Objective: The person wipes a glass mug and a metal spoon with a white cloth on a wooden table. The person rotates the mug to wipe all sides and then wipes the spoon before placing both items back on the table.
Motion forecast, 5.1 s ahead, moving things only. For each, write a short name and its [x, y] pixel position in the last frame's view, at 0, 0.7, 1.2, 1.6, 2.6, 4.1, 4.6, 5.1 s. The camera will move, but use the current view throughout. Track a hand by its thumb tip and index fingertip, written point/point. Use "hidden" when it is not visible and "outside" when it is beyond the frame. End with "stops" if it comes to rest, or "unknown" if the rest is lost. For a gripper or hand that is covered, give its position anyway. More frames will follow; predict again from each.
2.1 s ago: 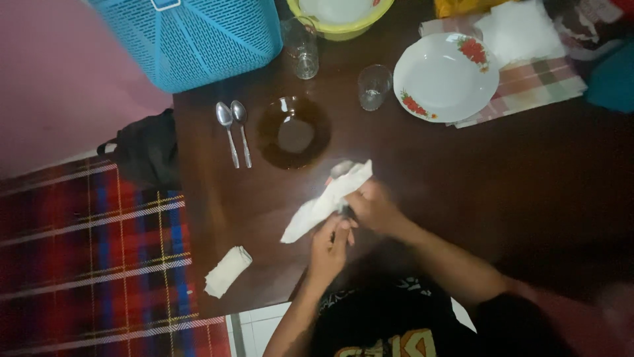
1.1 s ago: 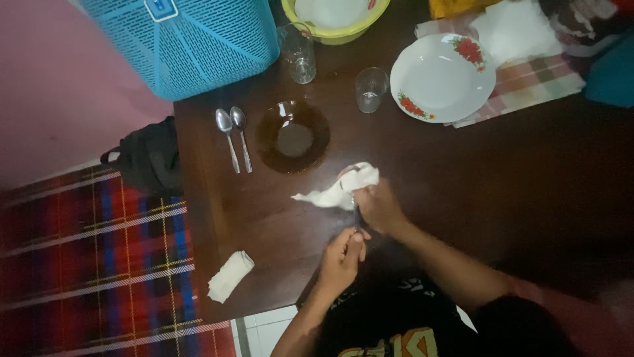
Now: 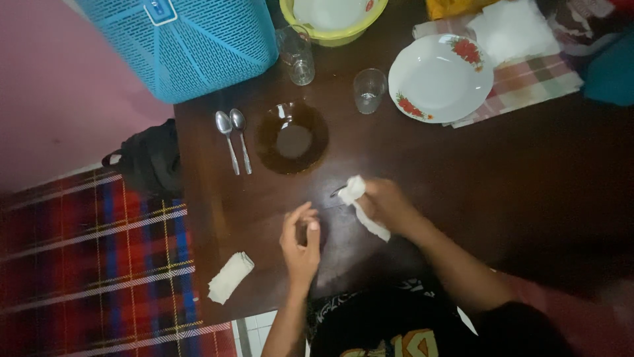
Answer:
metal spoon: [337, 192] [327, 206] [328, 208] [328, 194] [342, 137] [356, 139] [361, 118] [348, 107]
white wiping cloth: [359, 201] [344, 208] [347, 214] [365, 190] [366, 139] [389, 120] [377, 102] [368, 91]
left hand: [312, 220]/[308, 205] [312, 211]/[317, 203] [313, 210]/[314, 202] [314, 192]/[309, 196] [318, 141]/[320, 141] [331, 157]/[338, 159] [352, 147]/[355, 144] [347, 138]/[349, 140]
right hand: [355, 194]/[359, 198] [351, 209]/[350, 210] [354, 212]/[350, 205] [374, 184]/[369, 180] [382, 141]/[372, 127] [394, 104]/[380, 97] [371, 79]/[368, 96] [385, 105]/[361, 72]

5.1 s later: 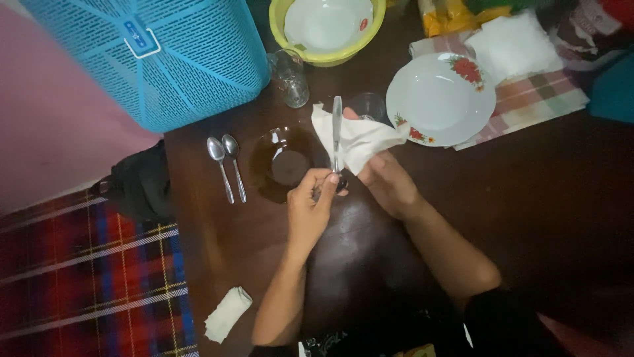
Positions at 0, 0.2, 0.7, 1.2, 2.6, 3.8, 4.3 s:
metal spoon: [337, 147] [335, 145] [353, 158] [351, 174] [353, 162] [357, 188] [353, 186]
white wiping cloth: [355, 138] [350, 139] [330, 160] [333, 159] [329, 162] [336, 154] [328, 160]
left hand: [336, 178]/[338, 180] [334, 176]/[338, 181] [339, 198]/[340, 200] [352, 197]/[347, 210] [341, 199]/[340, 212] [358, 207]/[359, 206] [345, 196]/[355, 190]
right hand: [372, 158]/[348, 114] [359, 172]/[336, 153] [355, 150]/[359, 150] [360, 147]/[354, 152] [351, 151]/[345, 158] [358, 141]/[349, 144] [354, 153]/[353, 154]

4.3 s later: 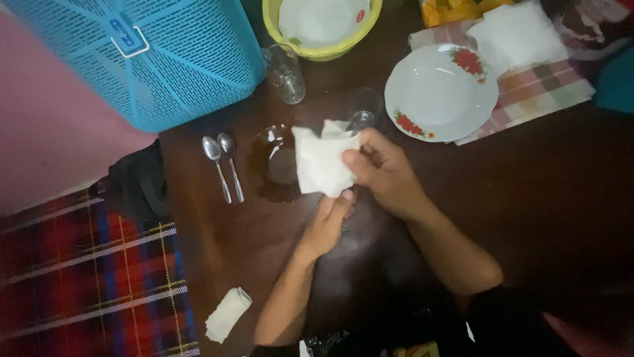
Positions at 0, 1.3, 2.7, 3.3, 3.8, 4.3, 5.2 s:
metal spoon: [352, 186] [295, 184] [303, 175] [265, 179] [324, 195] [334, 205] [335, 202]
white wiping cloth: [325, 161] [329, 165] [321, 187] [317, 187] [322, 153] [330, 151] [329, 149]
left hand: [343, 196]/[354, 189] [282, 181]/[286, 179] [305, 178]/[304, 170] [287, 177]/[287, 170] [326, 183]/[328, 188] [339, 190]/[341, 205] [338, 189]/[340, 199]
right hand: [351, 153]/[351, 153] [353, 179]/[348, 173] [323, 193]/[321, 183] [319, 191]/[324, 182] [326, 174]/[332, 171] [331, 165]/[346, 167] [330, 172]/[334, 158]

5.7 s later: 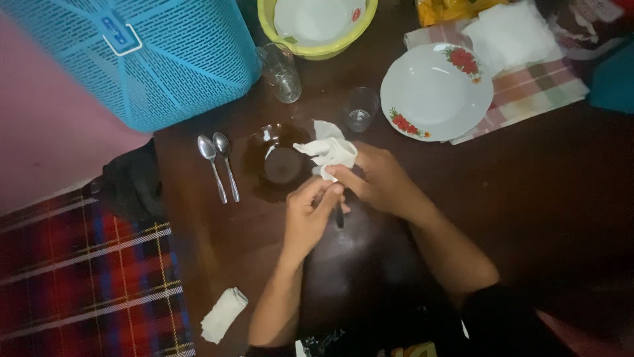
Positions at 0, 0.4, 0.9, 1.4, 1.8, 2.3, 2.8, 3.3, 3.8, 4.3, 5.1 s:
metal spoon: [336, 198] [339, 197] [306, 184] [288, 176] [297, 172] [304, 172] [302, 170] [291, 168] [210, 115] [251, 67] [269, 77]
white wiping cloth: [330, 151] [327, 154] [316, 170] [322, 176] [331, 174] [337, 172] [332, 168] [332, 170] [321, 160] [335, 165] [333, 161]
left hand: [340, 187]/[340, 196] [343, 187]/[342, 185] [312, 184]/[315, 180] [274, 180]/[271, 175] [284, 177]/[281, 169] [291, 180]/[290, 171] [287, 178]/[286, 171] [265, 175]/[264, 168] [200, 127]/[189, 117] [244, 73]/[244, 66] [258, 76]/[262, 68]
right hand: [327, 170]/[333, 159] [327, 174]/[331, 167] [322, 178]/[329, 183] [340, 184]/[352, 188] [351, 183]/[357, 184] [356, 183]/[363, 188] [346, 180]/[356, 183] [344, 177]/[360, 189] [335, 172]/[348, 179] [335, 167]/[345, 173] [330, 162]/[346, 172]

